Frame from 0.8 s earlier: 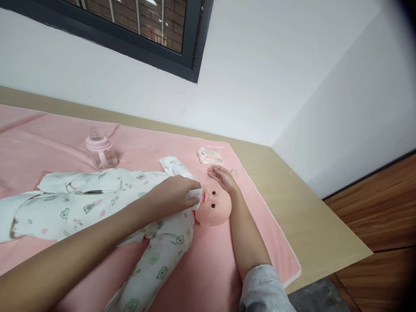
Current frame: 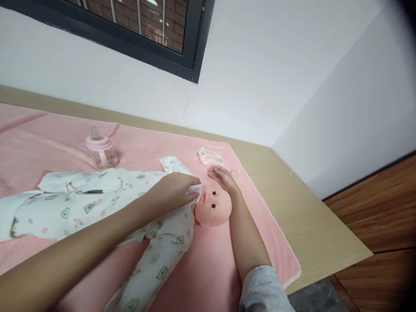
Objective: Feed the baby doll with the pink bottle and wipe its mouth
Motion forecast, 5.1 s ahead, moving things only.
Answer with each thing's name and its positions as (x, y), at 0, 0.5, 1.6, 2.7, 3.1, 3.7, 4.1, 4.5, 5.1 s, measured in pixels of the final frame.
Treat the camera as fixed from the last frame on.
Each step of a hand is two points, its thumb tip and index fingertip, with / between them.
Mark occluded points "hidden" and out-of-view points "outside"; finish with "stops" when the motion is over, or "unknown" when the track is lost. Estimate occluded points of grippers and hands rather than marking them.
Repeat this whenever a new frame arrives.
white folded wipe: (195, 192) (198, 188) (201, 182) (202, 186) (199, 192) (199, 197) (198, 197) (197, 197) (195, 193)
left hand: (192, 193)/(185, 193) (195, 189)/(188, 194) (192, 183)/(201, 190) (190, 187)/(197, 197) (192, 190)/(198, 195) (195, 198)/(189, 202) (192, 199)/(187, 200) (191, 198)/(187, 200) (190, 195)/(184, 194)

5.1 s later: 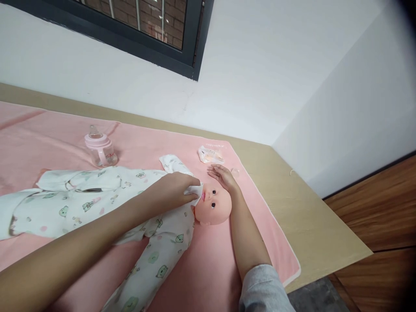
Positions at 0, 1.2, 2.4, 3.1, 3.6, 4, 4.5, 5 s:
white folded wipe: (195, 192) (201, 182) (204, 187) (182, 158) (184, 160) (225, 163) (209, 145) (212, 153)
left hand: (190, 194)/(184, 193) (196, 186)/(198, 191) (198, 188)/(203, 194) (179, 163)/(184, 162) (174, 163)/(175, 161) (147, 142)/(147, 143) (97, 114)/(99, 109) (75, 125)/(66, 107)
right hand: (214, 167)/(213, 166) (214, 168)/(213, 166) (214, 167)/(213, 166) (209, 162)/(201, 164) (203, 163)/(192, 164) (232, 160)/(228, 156) (215, 150)/(214, 144) (228, 156)/(227, 151)

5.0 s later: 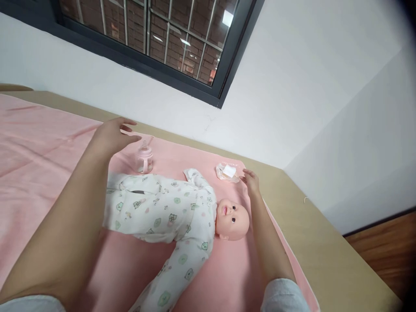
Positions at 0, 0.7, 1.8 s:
pink baby bottle: (145, 158) (144, 157) (189, 153)
left hand: (138, 139)/(133, 127) (146, 162)/(145, 156) (191, 162)/(194, 145)
right hand: (245, 175)/(244, 171) (247, 188)/(254, 183) (245, 174)/(254, 170)

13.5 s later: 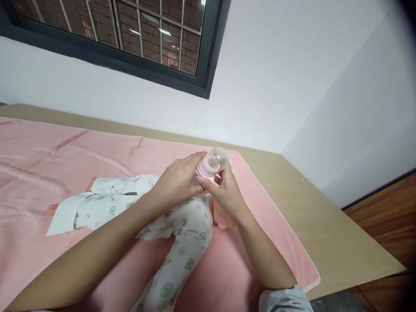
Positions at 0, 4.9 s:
pink baby bottle: (207, 168) (150, 162)
clear bottle cap: (218, 159) (248, 180)
baby doll in white pajamas: (166, 212) (176, 214)
left hand: (209, 179)/(212, 162) (244, 182)/(235, 195)

